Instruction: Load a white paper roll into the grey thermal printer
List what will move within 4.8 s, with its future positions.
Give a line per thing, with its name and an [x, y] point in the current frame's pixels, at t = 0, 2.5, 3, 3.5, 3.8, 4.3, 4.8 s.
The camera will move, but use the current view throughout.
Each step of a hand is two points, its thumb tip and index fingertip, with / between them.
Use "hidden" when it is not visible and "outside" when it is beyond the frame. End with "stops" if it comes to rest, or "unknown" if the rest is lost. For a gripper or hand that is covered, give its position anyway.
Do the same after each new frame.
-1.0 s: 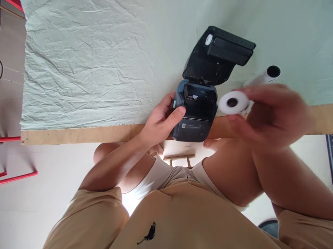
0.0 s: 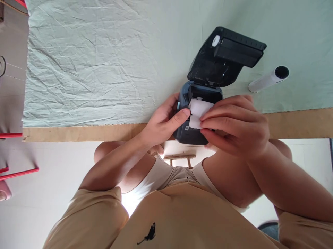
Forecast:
white paper roll with narrow core: [201, 109] hidden hidden [201, 112] [205, 108] [204, 114] [300, 85]
left hand: [187, 118]/[195, 106] [169, 81]/[186, 108] [172, 79]/[190, 106] [186, 101]/[191, 107] [186, 113]/[193, 109] [194, 120]/[195, 111] [190, 109]/[191, 108]
right hand: [199, 121]/[201, 128] [202, 124]/[213, 77] [198, 128]/[212, 80] [225, 111]/[235, 100] [224, 102]/[218, 107] [206, 117]/[196, 102] [292, 86]/[232, 78]

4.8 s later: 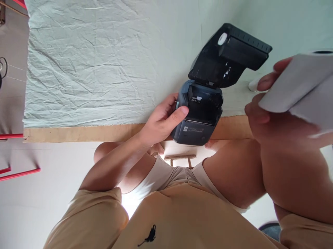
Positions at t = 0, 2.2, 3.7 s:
white paper roll with narrow core: [302, 83] hidden [239, 92]
white paper roll with wide core: [255, 84] [238, 107] [198, 112]
left hand: [190, 108]/[191, 108] [181, 109]/[191, 104] [183, 136]/[183, 83]
right hand: [294, 84]/[232, 77] [219, 117]/[224, 103] [205, 106]/[214, 68]

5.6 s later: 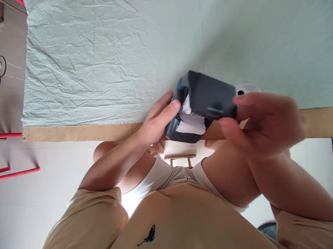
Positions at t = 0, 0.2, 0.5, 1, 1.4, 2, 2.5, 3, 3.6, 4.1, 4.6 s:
white paper roll with narrow core: [241, 92] [241, 92] [241, 92] [241, 92] [241, 92] [241, 92] [241, 92] [234, 101] [238, 97] [222, 105] [196, 104]
white paper roll with wide core: [190, 115] [193, 112] [199, 107] [198, 104] [235, 105] [282, 73] [279, 74] [275, 75] stops
right hand: [213, 116]/[220, 102] [236, 105]/[234, 96] [218, 97]/[207, 105] [204, 105]/[198, 103] [222, 115]/[228, 87] [240, 87]/[273, 62] [234, 102]/[241, 75] [217, 103]/[225, 93] [220, 105]/[231, 84] [206, 111]/[213, 101] [204, 103]/[193, 107]

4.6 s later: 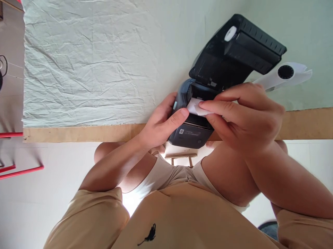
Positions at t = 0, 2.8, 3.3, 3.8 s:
white paper roll with narrow core: [199, 107] hidden hidden [201, 113]
left hand: [182, 113]/[190, 109] [164, 80]/[189, 107] [185, 94]/[188, 105] [181, 109]/[192, 99]
right hand: [207, 103]/[195, 108] [192, 125]/[201, 80] [213, 114]/[215, 97] unknown

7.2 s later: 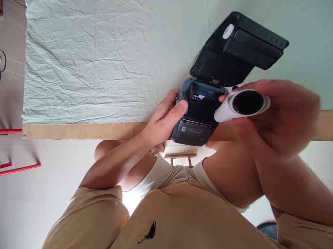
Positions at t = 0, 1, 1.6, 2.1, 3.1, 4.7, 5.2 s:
white paper roll with wide core: [240, 106] [205, 109] [205, 111] [202, 114] hidden [203, 102] [203, 103]
left hand: [183, 101]/[195, 100] [185, 109]/[198, 99] [188, 114]/[195, 100] [196, 123]/[189, 75] [188, 119]/[192, 90] [181, 85]/[191, 95] [185, 101]/[195, 102]
right hand: [218, 116]/[218, 88] [208, 112]/[199, 126] [193, 135]/[191, 136] unknown

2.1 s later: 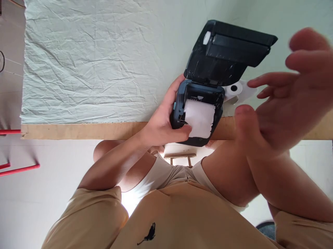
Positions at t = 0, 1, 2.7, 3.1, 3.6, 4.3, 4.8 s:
white paper roll with wide core: [200, 113] hidden [200, 101] [200, 102] [204, 110] [302, 67] [266, 73]
left hand: [195, 123]/[187, 75] [185, 118]/[190, 89] [179, 84]/[189, 94] [182, 100]/[193, 102] [188, 106]/[195, 104] [177, 87]/[191, 100] [175, 87]/[189, 100]

